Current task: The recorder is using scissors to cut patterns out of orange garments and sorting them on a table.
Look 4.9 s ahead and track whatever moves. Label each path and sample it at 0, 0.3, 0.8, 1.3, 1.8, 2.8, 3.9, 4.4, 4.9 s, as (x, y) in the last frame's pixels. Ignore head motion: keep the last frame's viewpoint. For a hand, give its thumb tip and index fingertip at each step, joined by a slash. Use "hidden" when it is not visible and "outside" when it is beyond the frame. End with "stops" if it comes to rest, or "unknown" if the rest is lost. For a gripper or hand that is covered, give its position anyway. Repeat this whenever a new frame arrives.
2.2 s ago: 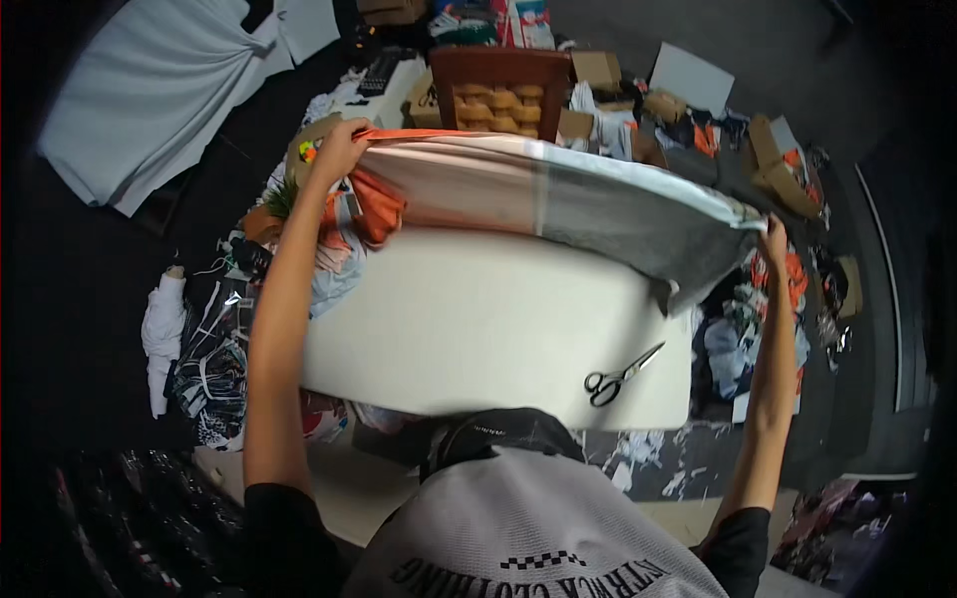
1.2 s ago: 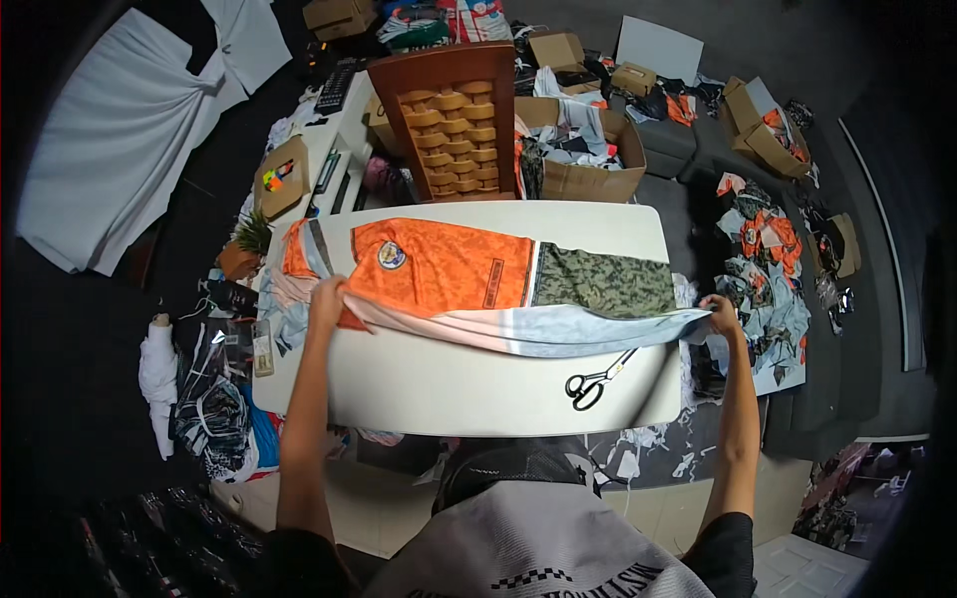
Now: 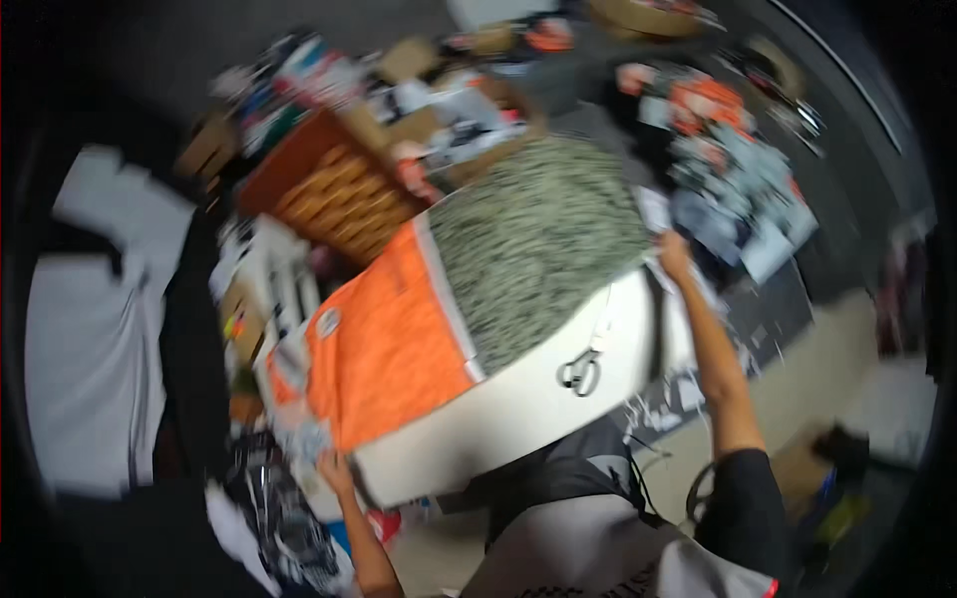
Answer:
orange and green camouflage fabric sheet: (446, 296) (451, 308) (453, 303) (454, 310) (442, 293) (438, 309) (461, 311) (458, 311) (451, 319)
left hand: (341, 453)/(338, 452) (360, 463)/(349, 449) (381, 452)/(361, 439) (366, 463)/(360, 465) (317, 446)/(316, 443) (347, 471)/(336, 465) (433, 436)/(424, 427) (421, 448)/(416, 440) (394, 453)/(394, 453)
right hand: (659, 246)/(660, 243) (617, 304)/(618, 286) (630, 257)/(628, 248) (643, 246)/(641, 241) (659, 219)/(657, 211) (610, 265)/(611, 259) (582, 318)/(581, 312) (624, 286)/(625, 281) (637, 280)/(637, 276)

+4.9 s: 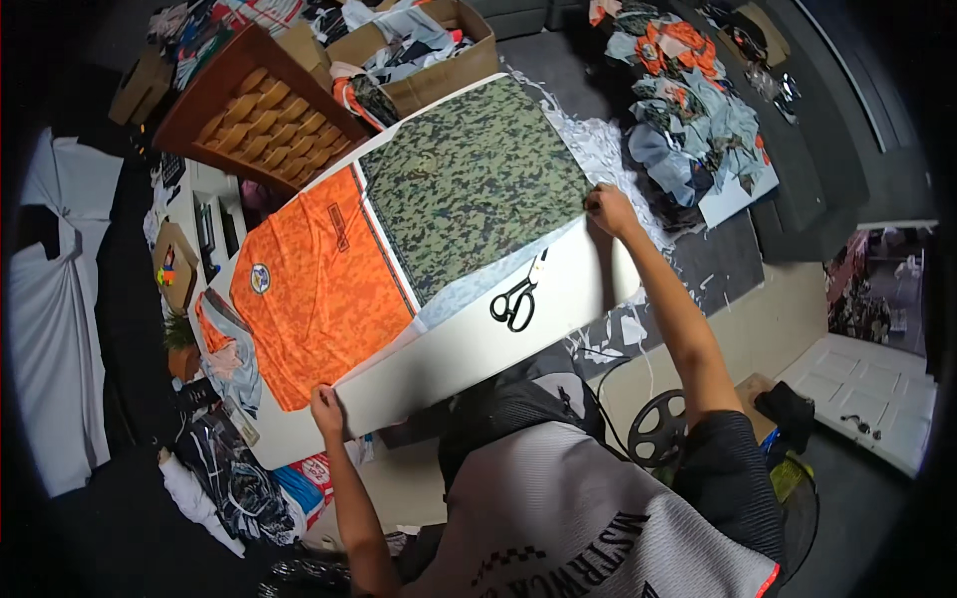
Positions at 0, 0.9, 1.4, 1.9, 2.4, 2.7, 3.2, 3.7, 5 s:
orange and green camouflage fabric sheet: (386, 244) (382, 193) (361, 176) (385, 231) (386, 254) stops
black-handled tailor scissors: (525, 287) (525, 287) (525, 287) (525, 287) (525, 287) (517, 299) (558, 316) (547, 366) (472, 370)
left hand: (329, 392)/(330, 392) (241, 322)/(221, 312) (191, 384)/(183, 361) (250, 420)/(243, 403) (308, 420)/(293, 407) (319, 409)/(297, 404) (327, 404)/(301, 405) (343, 398)/(315, 396) (445, 362)/(438, 338)
right hand: (590, 212)/(590, 208) (646, 52)/(647, 45) (683, 135)/(682, 125) (631, 186)/(632, 184) (561, 273)/(559, 262) (500, 325)/(516, 319) (538, 344)/(553, 342) (543, 404)/(539, 403) (474, 400)/(489, 410)

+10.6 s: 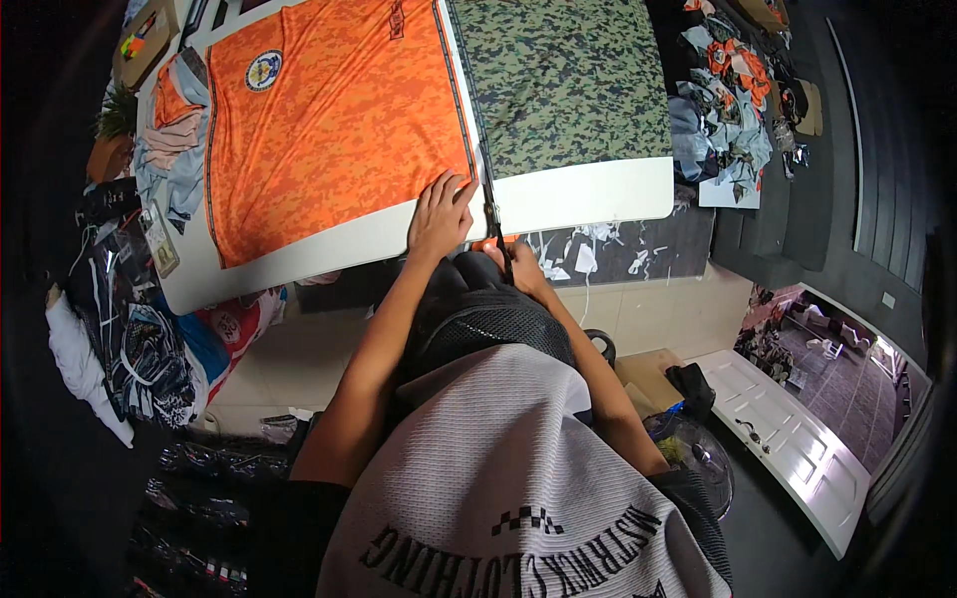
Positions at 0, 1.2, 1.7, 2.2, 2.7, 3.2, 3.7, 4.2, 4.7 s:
orange and green camouflage fabric sheet: (461, 78) (461, 78) (461, 78) (461, 78) (434, 73) (447, 53) stops
black-handled tailor scissors: (495, 224) (541, 194) (538, 195) (530, 186) (591, 118) (532, 197) (496, 227) (487, 206) (588, 196)
left hand: (462, 207)/(473, 179) (135, 524)/(120, 511) (158, 503)/(144, 486) (383, 12)/outside (275, 73)/(254, 62) (437, 185)/(415, 143) (468, 174)/(442, 125) (468, 169)/(450, 122) (499, 157)/(505, 128)
right hand: (488, 249)/(495, 265) (537, 230)/(546, 254) (536, 229)/(541, 253) (518, 219)/(510, 244) (574, 151)/(587, 145) (538, 237)/(547, 237) (501, 265)/(504, 280) (489, 245)/(496, 262) (568, 223)/(566, 244)

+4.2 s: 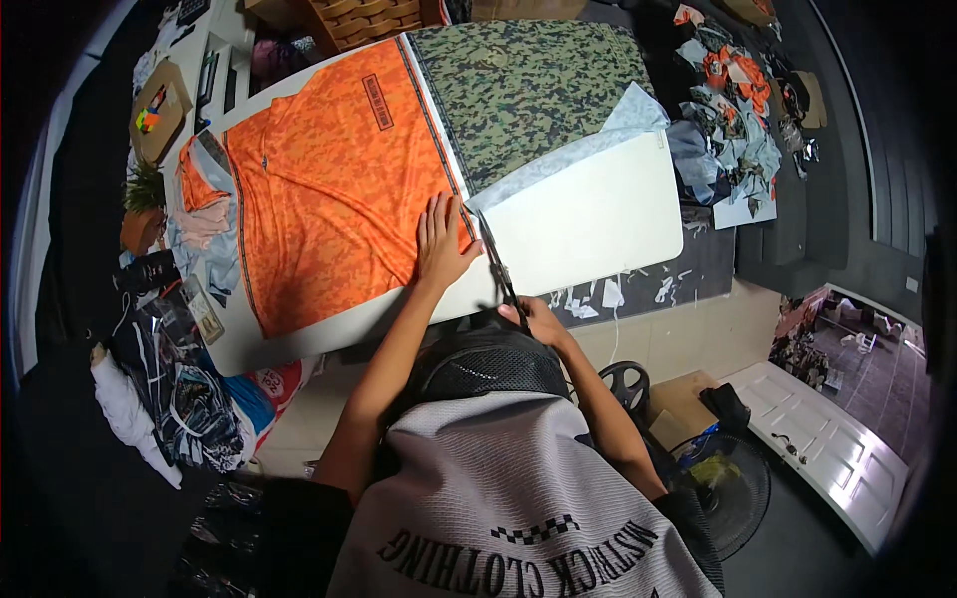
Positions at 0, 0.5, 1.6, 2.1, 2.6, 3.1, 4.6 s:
orange and green camouflage fabric sheet: (441, 132) (443, 129) (452, 113) (444, 129) (453, 144) (445, 139) hidden
black-handled tailor scissors: (499, 272) (594, 250) (648, 100) (698, 177) (528, 279) (511, 286) (495, 259)
left hand: (479, 237)/(456, 196) (508, 221)/(510, 191) (495, 243)/(489, 236) (504, 268)/(504, 251) (502, 297)/(509, 267) (509, 294)/(512, 259) unknown
right hand: (503, 310)/(514, 322) (577, 279)/(578, 298) (656, 124)/(658, 106) (685, 215)/(689, 206) (533, 313)/(539, 322) (514, 323)/(528, 343) (490, 287)/(503, 304)

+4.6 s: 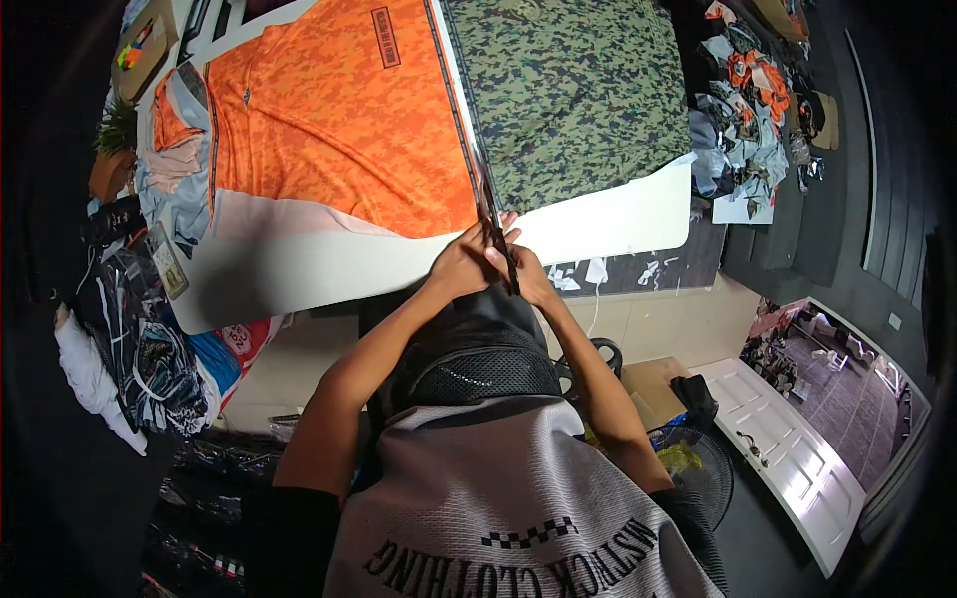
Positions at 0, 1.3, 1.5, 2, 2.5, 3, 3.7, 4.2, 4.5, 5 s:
black-handled tailor scissors: (495, 224) (494, 200) (492, 195) (489, 185) (486, 173) (483, 162) (481, 147) (477, 137) (479, 144) (478, 149)
right hand: (487, 255)/(498, 274) (485, 219)/(500, 247) (483, 213)/(496, 242) (479, 207)/(495, 235) (476, 195)/(492, 224) (471, 181)/(485, 209) (470, 168)/(483, 197) (467, 155)/(479, 185) (471, 154)/(482, 185) (470, 163)/(481, 193)

